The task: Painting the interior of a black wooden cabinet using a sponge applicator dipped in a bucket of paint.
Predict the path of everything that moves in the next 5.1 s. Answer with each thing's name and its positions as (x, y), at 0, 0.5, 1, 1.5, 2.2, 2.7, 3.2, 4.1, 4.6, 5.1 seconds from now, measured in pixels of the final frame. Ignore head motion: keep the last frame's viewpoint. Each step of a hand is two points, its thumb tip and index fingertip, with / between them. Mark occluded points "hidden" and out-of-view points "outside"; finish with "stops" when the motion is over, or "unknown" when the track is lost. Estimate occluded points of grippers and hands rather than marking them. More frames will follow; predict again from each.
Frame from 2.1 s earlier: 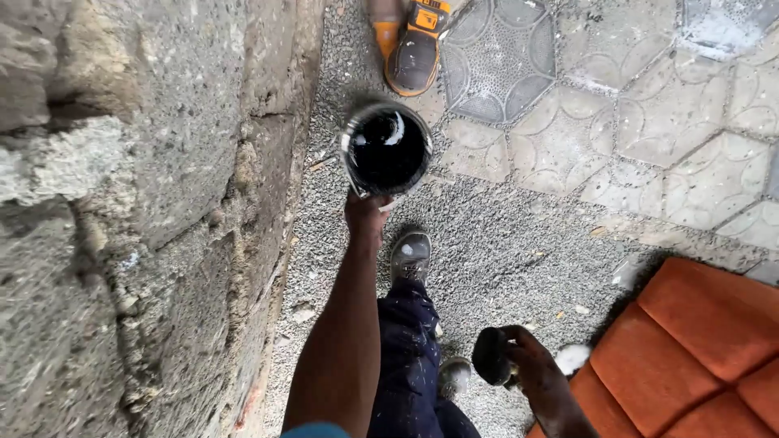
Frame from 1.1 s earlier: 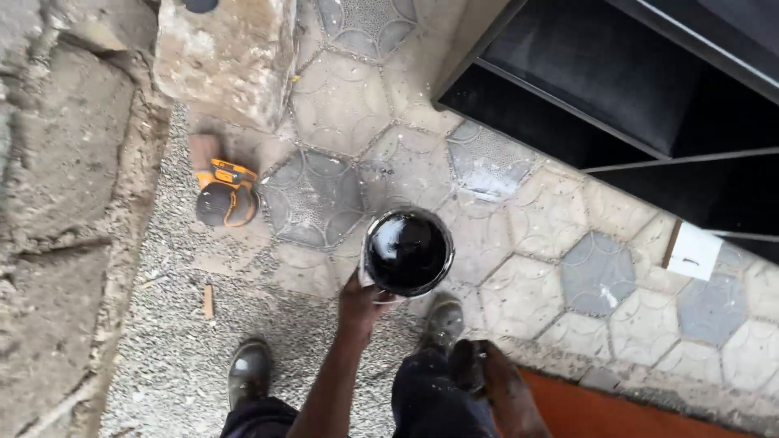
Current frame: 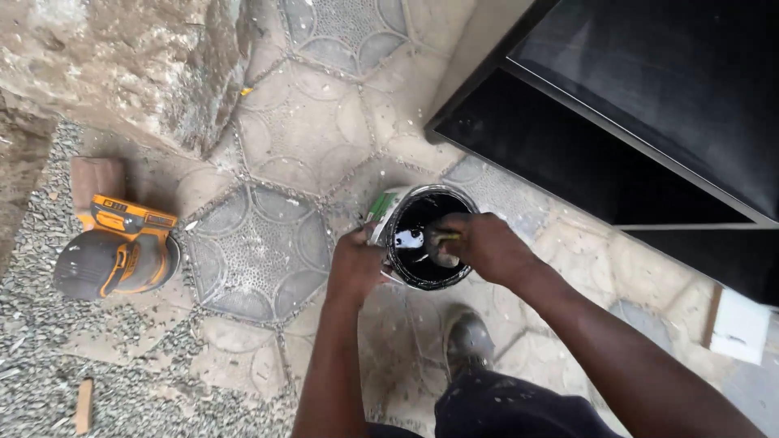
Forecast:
bucket of black paint: (426, 237) (413, 224) (413, 223) (413, 223) (413, 221) (412, 224) (415, 220) (424, 220) stops
paint-soaked sponge applicator: (443, 245) (403, 219) (405, 220) (413, 232) (400, 216) (413, 239) (423, 233) (702, 115) outside (605, 18)
left hand: (381, 252)/(375, 224) (369, 223)/(359, 208) (371, 222)/(354, 207) (370, 220)/(358, 207) (370, 217)/(355, 206) (368, 217)/(356, 207) (373, 213)/(366, 206) (569, 203)/(576, 190) (773, 114)/(705, 142) (718, 131)/(699, 137)
right hand: (443, 246)/(438, 230) (412, 216)/(415, 213) (403, 220)/(408, 218) (411, 222)/(404, 213) (403, 219)/(403, 214) (406, 232)/(396, 227) (401, 218)/(404, 220) (713, 118)/(712, 109) outside outside/(624, 5)

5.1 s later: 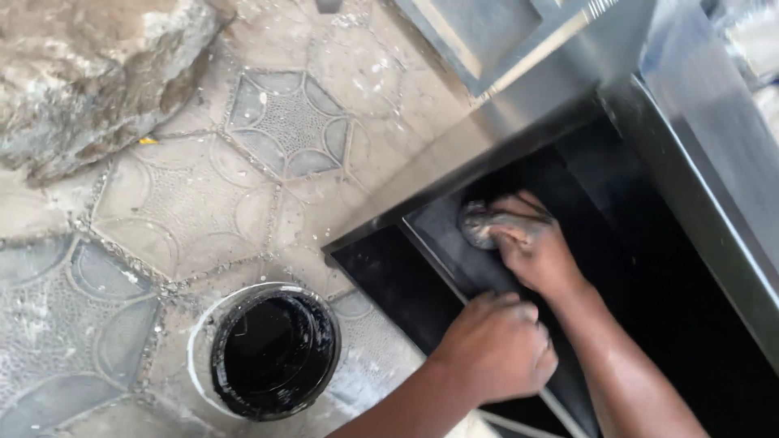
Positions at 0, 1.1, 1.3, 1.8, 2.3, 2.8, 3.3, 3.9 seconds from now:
paint-soaked sponge applicator: (480, 224) (520, 157) (403, 273) (485, 181) (484, 175) (388, 340) (524, 160) (527, 183)
left hand: (547, 351)/(534, 351) (549, 373)/(508, 331) (656, 419)/(633, 402) (543, 369)/(511, 327) (504, 368)/(486, 338) outside (487, 382)/(487, 330) (505, 375)/(521, 346)
right hand: (509, 216)/(494, 220) (501, 170)/(500, 166) (426, 264)/(430, 277) (494, 186)/(479, 195) (473, 172)/(476, 151) (396, 339)/(386, 316) (527, 167)/(524, 163) (535, 202)/(528, 188)

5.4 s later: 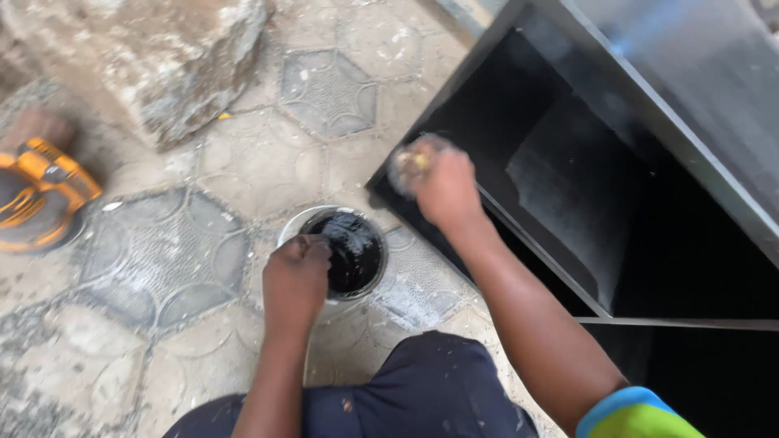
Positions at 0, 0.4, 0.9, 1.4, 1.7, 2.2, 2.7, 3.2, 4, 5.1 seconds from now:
paint-soaked sponge applicator: (409, 169) (336, 252) (329, 256) (343, 270) (332, 257) (345, 260) (344, 275) (466, 278) (607, 126) (554, 169)
left hand: (323, 245)/(332, 249) (292, 253)/(297, 256) (273, 258)/(284, 260) (275, 258)/(286, 265) (274, 259)/(286, 263) (275, 261)/(287, 264) (278, 260)/(287, 263) (295, 243)/(298, 249) (537, 215)/(527, 219) (487, 171)/(504, 145)
right hand: (413, 170)/(415, 162) (338, 251)/(340, 247) (334, 253)/(337, 254) (343, 260)/(335, 256) (332, 255)/(334, 251) (334, 251)/(328, 252) (339, 278)/(335, 278) (467, 274)/(444, 257) (600, 124)/(596, 128) (571, 166)/(558, 164)

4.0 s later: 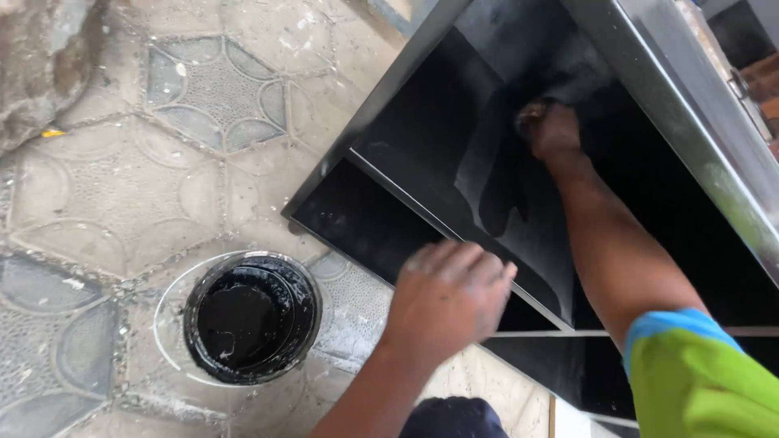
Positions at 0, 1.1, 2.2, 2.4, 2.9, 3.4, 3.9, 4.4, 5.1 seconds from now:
paint-soaked sponge applicator: (531, 119) (490, 175) (450, 174) (493, 56) (464, 310) (380, 157) (553, 301) (272, 325) (231, 318)
left hand: (502, 258)/(488, 261) (431, 204)/(449, 169) (376, 199)/(398, 196) (398, 213)/(415, 202) (325, 206)/(354, 207) (313, 308)/(340, 305) (361, 345)/(379, 330) (154, 358)/(173, 343) (169, 356)/(166, 368)
right hand: (523, 118)/(520, 122) (507, 170)/(493, 168) (470, 171)/(474, 180) (493, 60)/(496, 65) (478, 305)/(482, 302) (394, 159)/(384, 148) (548, 295)/(558, 291) (260, 326)/(265, 316) (234, 318)/(240, 311)

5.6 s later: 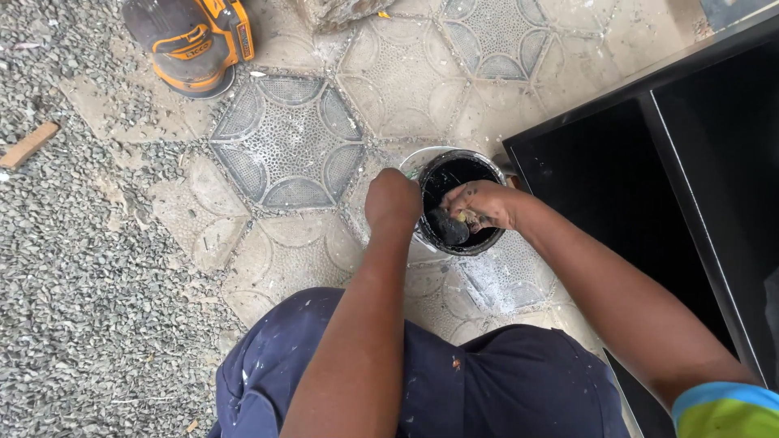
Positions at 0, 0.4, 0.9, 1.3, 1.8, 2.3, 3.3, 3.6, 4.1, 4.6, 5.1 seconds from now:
paint-soaked sponge applicator: (452, 225) (452, 222) (622, 295) outside outside outside outside outside outside outside outside
left hand: (413, 184)/(404, 193) (414, 185)/(402, 194) (456, 149)/(448, 165) outside/(776, 286) outside outside outside outside outside outside outside
right hand: (454, 216)/(448, 210) (441, 208)/(445, 212) (637, 278)/(625, 262) outside outside outside outside outside outside outside outside

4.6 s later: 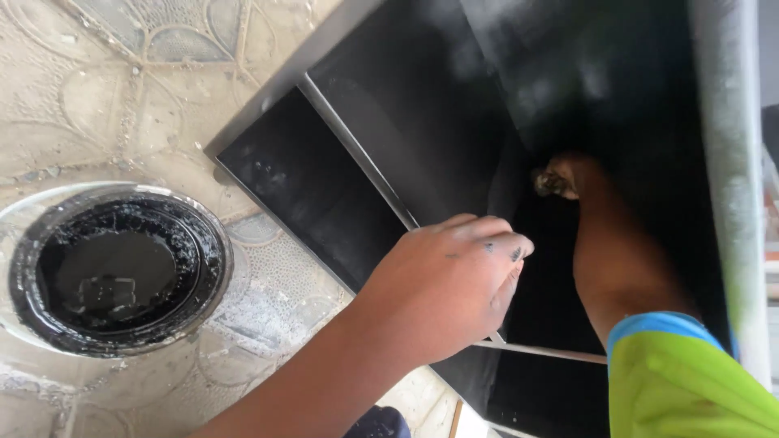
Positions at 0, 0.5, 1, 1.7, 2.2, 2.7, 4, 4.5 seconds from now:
paint-soaked sponge applicator: (549, 183) (520, 345) (547, 174) (522, 239) (485, 314) (514, 172) (239, 334) (507, 383)
left hand: (515, 266)/(518, 269) (512, 291)/(503, 302) (515, 289)/(511, 291) (505, 235)/(515, 228) (504, 231)/(517, 215) (431, 264)/(433, 256) (16, 330)/(15, 324) (342, 375)/(343, 365)
right hand: (548, 175)/(546, 181) (531, 329)/(531, 337) (546, 175)/(547, 181) (521, 243)/(521, 251) (496, 309)/(498, 306) (514, 164)/(523, 167) (247, 338)/(266, 320) (504, 391)/(521, 399)

